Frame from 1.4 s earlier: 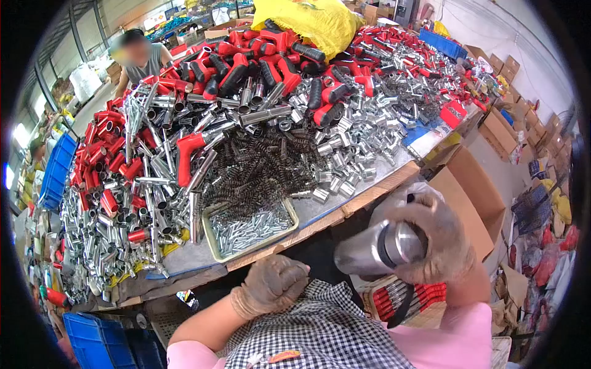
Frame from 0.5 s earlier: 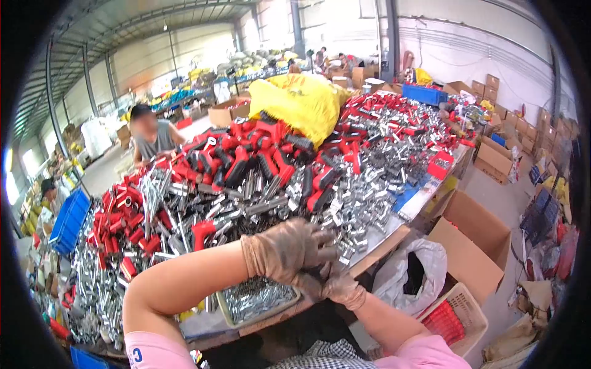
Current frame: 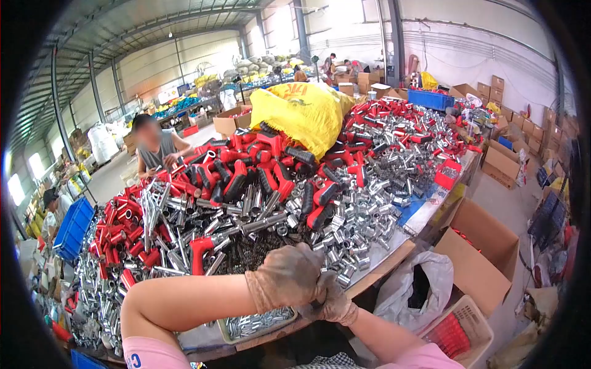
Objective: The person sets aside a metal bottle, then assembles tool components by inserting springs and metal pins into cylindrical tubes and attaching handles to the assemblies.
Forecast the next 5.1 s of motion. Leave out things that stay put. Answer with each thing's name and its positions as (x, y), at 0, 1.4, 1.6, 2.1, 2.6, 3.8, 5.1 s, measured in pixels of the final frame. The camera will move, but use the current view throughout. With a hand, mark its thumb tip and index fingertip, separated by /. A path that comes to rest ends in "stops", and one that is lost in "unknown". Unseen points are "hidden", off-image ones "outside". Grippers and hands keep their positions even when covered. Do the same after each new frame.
stainless steel bottle: (319, 292) (309, 364) (300, 362) (315, 345) outside outside outside
round steel and black bottle lid: hidden hidden (286, 363) (195, 339) (182, 340) (183, 336) (183, 334)
left hand: (323, 277)/(315, 263) outside/(310, 360) outside/(269, 350) (151, 329)/(210, 328) (162, 340)/(188, 327) (164, 335)/(191, 324) (164, 334)/(192, 324)
right hand: (302, 309)/(305, 283) outside/(286, 332) outside/(277, 338) outside/(315, 320) (293, 363)/(309, 302) outside/(235, 355) outside/(279, 343)

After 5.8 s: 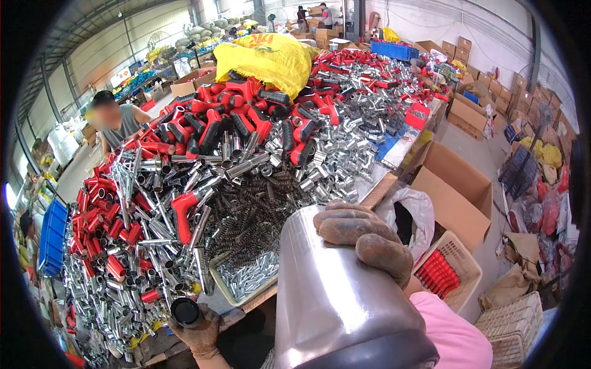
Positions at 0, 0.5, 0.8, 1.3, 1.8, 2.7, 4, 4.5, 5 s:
stainless steel bottle: (346, 295) (365, 285) (398, 264) (445, 237) (432, 145) (401, 127) (401, 124) hidden hidden
round steel and black bottle lid: (186, 312) (189, 314) (208, 314) (333, 246) (385, 184) (383, 169) stops
left hand: (167, 318)/(191, 297) (175, 325)/(189, 300) (216, 312)/(201, 294) (349, 269)/(327, 228) (397, 192)/(377, 175) (394, 180)/(371, 158) (322, 253)/(298, 233) unknown
right hand: (359, 288)/(366, 248) (360, 288)/(374, 246) (384, 264)/(404, 227) (456, 210)/(464, 176) (419, 159)/(436, 136) (392, 137)/(406, 122) (391, 134)/(407, 127) unknown

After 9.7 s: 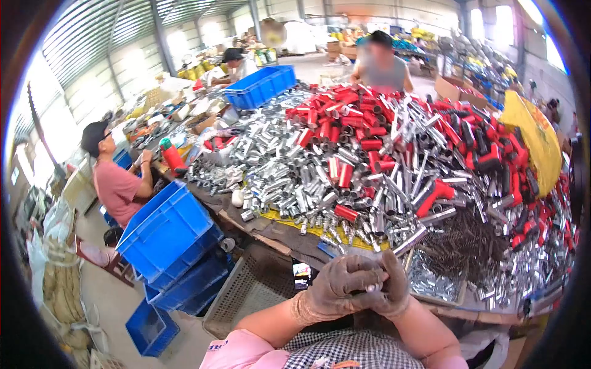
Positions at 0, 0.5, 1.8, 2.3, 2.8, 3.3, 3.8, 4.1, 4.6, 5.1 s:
slim steel inner tube: (379, 286) (374, 286) (443, 307) (430, 297) (424, 298) (422, 294) (423, 298) (408, 315) (443, 303) (436, 306)
short chrome sleeve: (372, 287) (357, 269) (427, 291) (410, 280) (405, 281) (404, 278) (399, 288) (392, 313) (429, 289) (420, 293)
long chrome outer tube: (410, 242) (410, 242) (410, 242) (410, 242) (410, 242) (410, 242) (410, 242) (410, 242) (414, 239) (391, 255)
left hand: (378, 298)/(384, 276) (378, 272)/(373, 270) (368, 228)/(360, 215) (378, 205)/(371, 198) (371, 230)/(366, 216) (359, 230)/(353, 228) (369, 287)/(376, 276) (391, 322)/(396, 308) (406, 260)/(402, 232) (380, 257)/(385, 246)
right hand: (359, 287)/(369, 253) (370, 293)/(380, 261) (437, 314)/(439, 298) (422, 302)/(425, 287) (417, 303)/(420, 289) (416, 300)/(418, 286) (419, 306)/(420, 288) (396, 326)/(410, 287) (433, 310)/(438, 294) (430, 313)/(435, 296)

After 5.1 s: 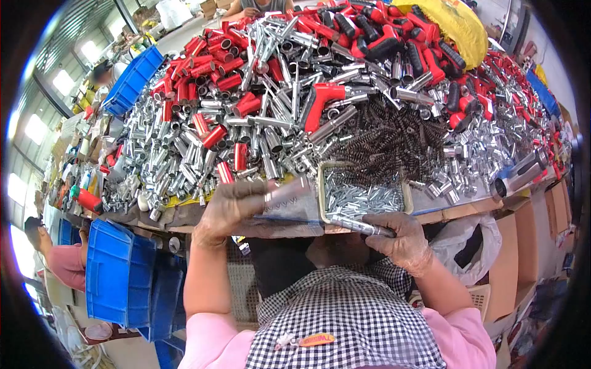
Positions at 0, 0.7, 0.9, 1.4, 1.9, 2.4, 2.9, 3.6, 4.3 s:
long chrome outer tube: (284, 193) (305, 278) (326, 265) (322, 258) (323, 269) (362, 265) (372, 254) (359, 270) (339, 280)
left hand: (265, 203)/(272, 185) (274, 262)/(289, 261) (245, 251)/(241, 241) (225, 240)/(215, 233) (310, 222)/(304, 216) (360, 216)/(360, 203) (365, 235)/(359, 227) (348, 254)/(345, 254) (332, 293)/(321, 271)
right hand: (369, 242)/(368, 218) (311, 296)/(306, 268) (327, 283)/(325, 264) (321, 274)/(322, 255) (331, 286)/(325, 262) (370, 282)/(368, 258) (377, 272)/(378, 246) (357, 285)/(355, 249) (343, 294)/(334, 257)

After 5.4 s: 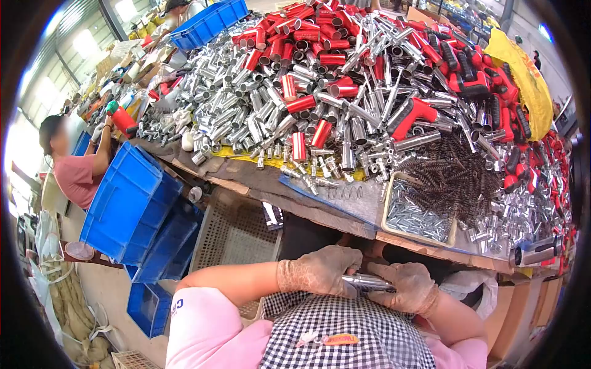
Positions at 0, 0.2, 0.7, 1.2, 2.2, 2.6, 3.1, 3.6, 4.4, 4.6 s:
long chrome outer tube: (367, 282) (364, 277) (371, 257) (385, 244) (380, 279) hidden hidden hidden hidden hidden
red cylindrical sleeve: (299, 147) (299, 147) (301, 141) (332, 177) (398, 249) (393, 247) (391, 251) (385, 245) (347, 228) (363, 233)
dark coil spring: hidden hidden hidden hidden hidden hidden (423, 254) (403, 240) (375, 220) (390, 235)
red pistol-grip handle: (416, 113) (416, 113) (416, 113) (416, 113) (416, 113) (416, 113) (416, 113) (416, 113) (459, 116) (476, 203)
left hand: (350, 294)/(349, 272) (355, 286)/(362, 266) (316, 154)/(286, 127) (339, 187)/(337, 163) (399, 262)/(397, 262) (407, 267)/(396, 262) (392, 270)/(392, 242) (397, 259)/(391, 239) (358, 241)/(350, 230) (367, 242)/(367, 224)
right hand: (374, 296)/(373, 266) (379, 292)/(374, 263) (384, 286)/(383, 254) (394, 276)/(382, 254) (441, 227)/(455, 219) (454, 207)/(458, 207) (425, 254)/(419, 246) (412, 249)/(409, 211) (466, 141)/(463, 105) (491, 211)/(465, 185)

